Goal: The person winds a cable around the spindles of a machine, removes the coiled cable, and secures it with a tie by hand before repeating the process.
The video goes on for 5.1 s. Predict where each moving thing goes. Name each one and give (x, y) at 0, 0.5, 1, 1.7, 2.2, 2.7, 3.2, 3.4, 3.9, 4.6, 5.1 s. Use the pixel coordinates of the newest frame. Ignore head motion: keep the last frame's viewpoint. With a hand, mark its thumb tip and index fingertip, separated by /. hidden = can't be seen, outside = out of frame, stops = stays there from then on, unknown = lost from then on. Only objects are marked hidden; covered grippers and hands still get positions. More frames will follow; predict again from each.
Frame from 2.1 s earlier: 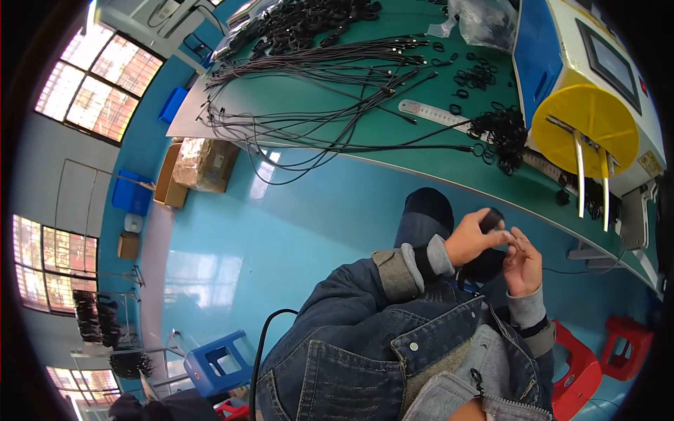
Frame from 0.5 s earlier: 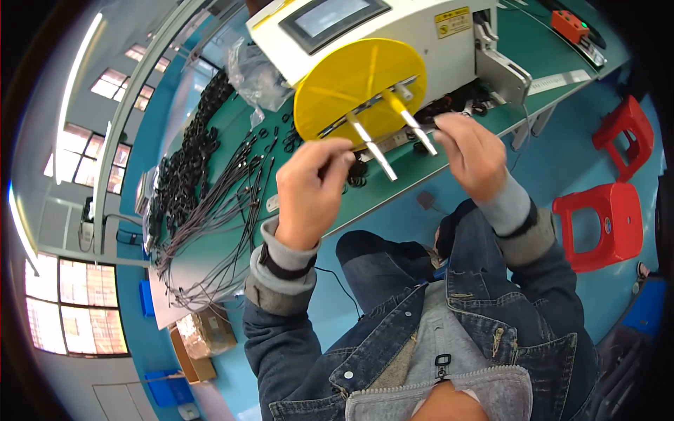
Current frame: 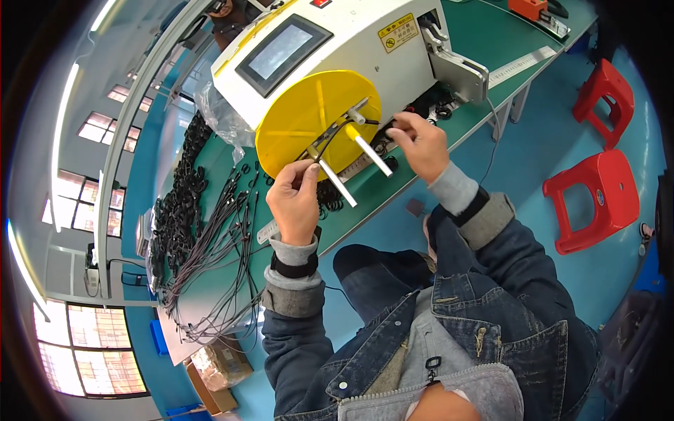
black cable: (335, 135) (329, 155) (344, 156) (342, 157) (338, 162) (342, 163) (349, 163) (363, 185) (403, 260) (404, 265) (412, 259)
left hand: (314, 168)/(312, 167) (306, 186)/(300, 177) (328, 201)/(321, 189) (357, 178)/(350, 171) (346, 193)/(335, 183) (346, 180)/(326, 149) (358, 179)/(347, 163) (376, 204)/(363, 190) (417, 272)/(413, 246) (417, 276)/(418, 265) (415, 276)/(420, 270)
right hand: (392, 130)/(392, 123) (434, 188)/(433, 189) (436, 200)/(435, 202) (376, 170)/(382, 166) (371, 172)/(376, 157) (363, 175)/(354, 127) (362, 170)/(365, 143) (373, 191)/(379, 169) (403, 260)/(405, 246) (408, 262)/(402, 248) (404, 262)/(396, 250)

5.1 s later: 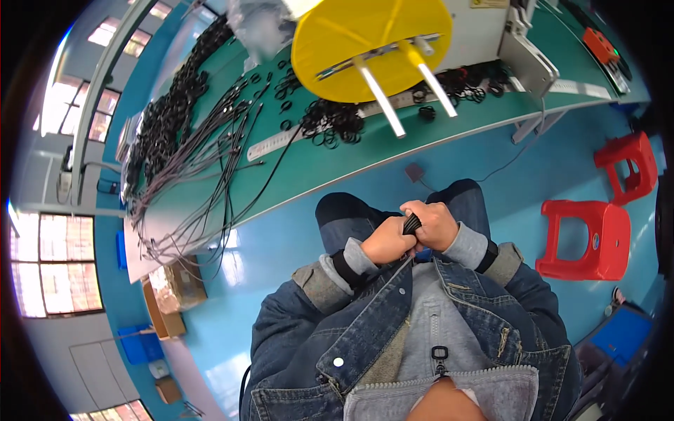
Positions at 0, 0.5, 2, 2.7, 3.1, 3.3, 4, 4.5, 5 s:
black cable: (411, 223) (344, 220) (405, 195) (419, 202) (391, 197) (396, 202) (391, 207) (271, 184) hidden
black cable: (258, 197) (258, 197) (258, 197) (258, 197) (258, 197) (258, 197) (258, 197) (258, 197) (292, 152)
black elastic tie: hidden hidden (430, 206) (419, 211) (395, 194) hidden hidden hidden hidden
left hand: (414, 242)/(420, 238) (360, 224)/(363, 221) (423, 202)/(423, 205) (433, 213)/(415, 163) (387, 215)/(418, 186) (406, 222)/(417, 202) (413, 230)/(408, 214) (294, 197)/(293, 196) (296, 145)/(291, 142)
right hand: (407, 224)/(403, 207) (351, 167)/(342, 157) (443, 198)/(429, 198) (417, 213)/(412, 182) (425, 170)/(421, 174) (388, 199)/(398, 185) (377, 209)/(392, 205) (371, 221)/(382, 219) (385, 233)/(392, 227)

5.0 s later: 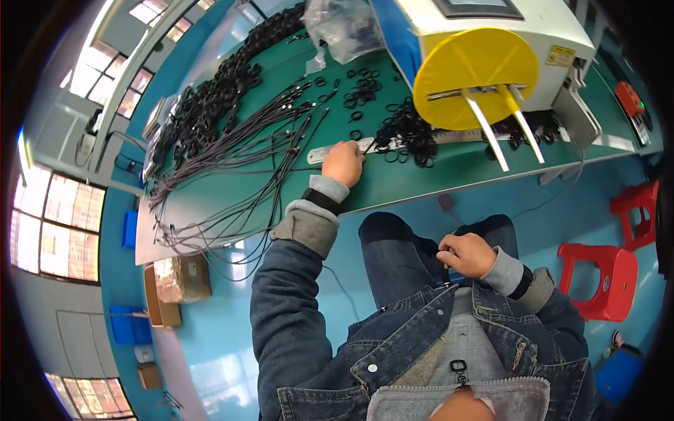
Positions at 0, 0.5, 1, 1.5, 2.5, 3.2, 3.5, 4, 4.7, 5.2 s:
black cable: (353, 161) (314, 133) (458, 191) (472, 94) (471, 127) (491, 112) (490, 120) (489, 132) (488, 144) (470, 231)
left hand: (362, 155)/(355, 151) (327, 133)/(327, 123) (437, 196)/(450, 182) (460, 106)/(459, 104) (453, 151)/(453, 133) (507, 150)/(511, 126) (496, 140)/(498, 91) (493, 148)/(486, 112) (508, 163)/(502, 147) (486, 245)/(487, 212)
right hand: (440, 256)/(444, 251) (466, 242)/(468, 230) (529, 195)/(542, 172) (505, 110)/(508, 104) (501, 204)/(501, 205) (512, 154)/(518, 149) (505, 145)/(520, 116) (494, 155)/(511, 108) (497, 151)/(513, 140) (480, 230)/(494, 220)

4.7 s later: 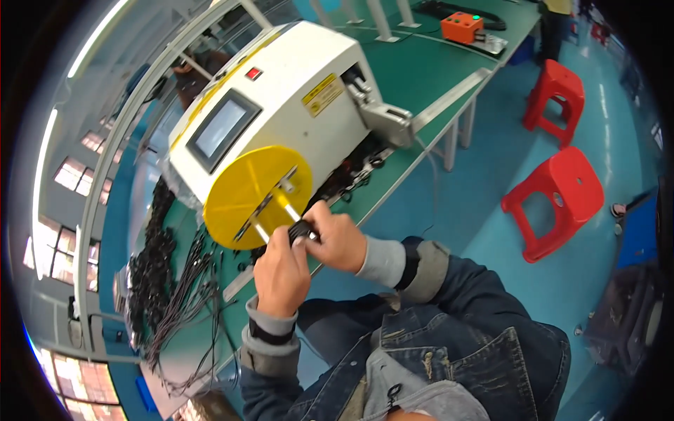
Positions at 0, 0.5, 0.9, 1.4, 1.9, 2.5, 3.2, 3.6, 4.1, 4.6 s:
black cable: (301, 230) (350, 291) (353, 295) (360, 309) (368, 303) (362, 287) (302, 252) (301, 242) (301, 271) (335, 276)
black elastic tie: hidden hidden hidden hidden hidden (371, 172) (321, 241) (337, 215) (323, 262) (350, 267)
left hand: (306, 244)/(296, 235) (351, 301)/(340, 275) (373, 309)/(366, 294) (375, 320)/(371, 311) (386, 314)/(385, 311) (380, 291)/(378, 293) (320, 241)/(318, 241) (313, 241)/(303, 239) (326, 268)/(320, 261) (346, 282)/(333, 270)
right hand: (298, 239)/(309, 218) (351, 287)/(356, 273) (349, 288)/(354, 274) (356, 308)/(363, 296) (368, 301)/(367, 288) (373, 174)/(374, 172) (320, 235)/(324, 240) (337, 211)/(338, 217) (328, 261)/(330, 268) (361, 283)/(353, 274)

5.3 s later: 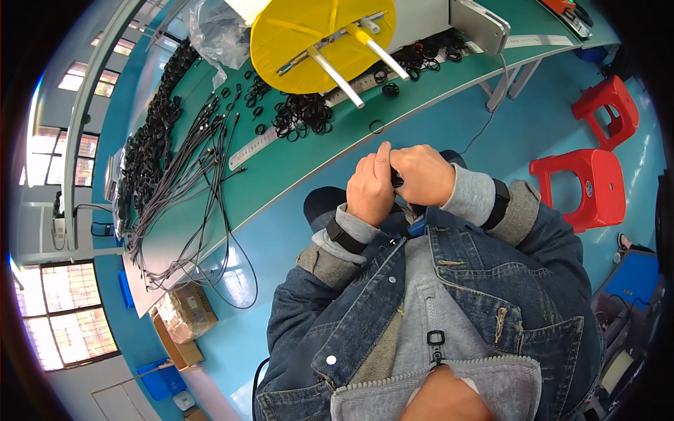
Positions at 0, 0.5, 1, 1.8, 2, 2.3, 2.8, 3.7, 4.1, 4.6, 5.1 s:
black cable: (395, 177) (334, 184) (168, 176) (164, 147) hidden hidden hidden hidden hidden hidden hidden
black cable: hidden hidden hidden hidden hidden (168, 205) (292, 184) (346, 52) (334, 52) (332, 59) (348, 66)
black elastic tie: (361, 168) (333, 181) hidden hidden hidden hidden hidden hidden hidden hidden hidden
left hand: (385, 169)/(381, 141) (328, 172)/(346, 163) (175, 175)/(183, 174) (165, 154)/(159, 159) (129, 162)/(132, 165) (148, 193)/(151, 189) (249, 198)/(249, 189) (316, 74)/(318, 73) (313, 73)/(313, 72) (309, 87)/(304, 74) (325, 105)/(317, 89)
right hand: (396, 184)/(390, 164) (398, 160)/(393, 159) (409, 180)/(407, 180) (410, 179)/(408, 180) (407, 180)/(405, 181) (399, 177)/(391, 163) (389, 214)/(371, 181) (392, 58)/(394, 49) (380, 59)/(388, 56) (430, 108)/(433, 110) (429, 133)/(430, 132)

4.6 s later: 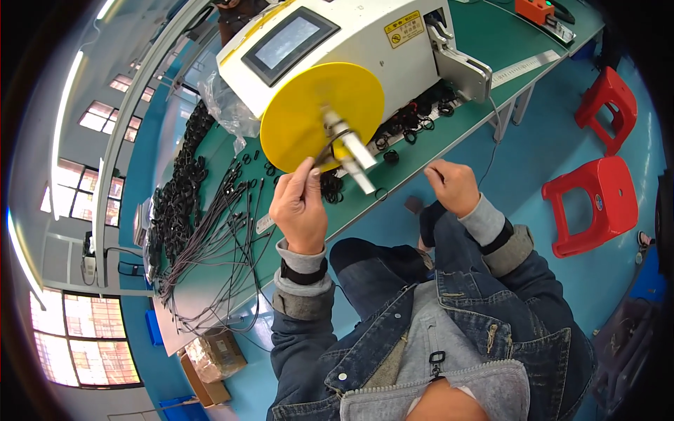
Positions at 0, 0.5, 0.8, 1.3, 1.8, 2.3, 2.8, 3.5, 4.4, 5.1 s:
black cable: (332, 145) (346, 151) (349, 140) (354, 145) (364, 147) (371, 147) (413, 240) (401, 251) (359, 239) (359, 240)
black elastic tie: (381, 194) (381, 194) (381, 194) (381, 194) (381, 194) (381, 194) (381, 194) (381, 194) (380, 196) (378, 237)
left hand: (315, 173)/(310, 161) (330, 188)/(323, 175) (348, 165)/(342, 151) (352, 163)/(326, 135) (361, 157)/(335, 136) (372, 161)/(357, 163) (415, 253)/(405, 232) (411, 265)/(409, 264) (353, 227)/(369, 233) (373, 236)/(373, 237)
right hand: (427, 170)/(430, 171) (430, 191)/(431, 190) (415, 175)/(416, 172) (372, 158)/(377, 119) (362, 167)/(361, 111) (370, 152)/(377, 139) (413, 238)/(414, 225) (398, 253)/(396, 245) (389, 200)/(385, 193) (388, 237)/(384, 241)

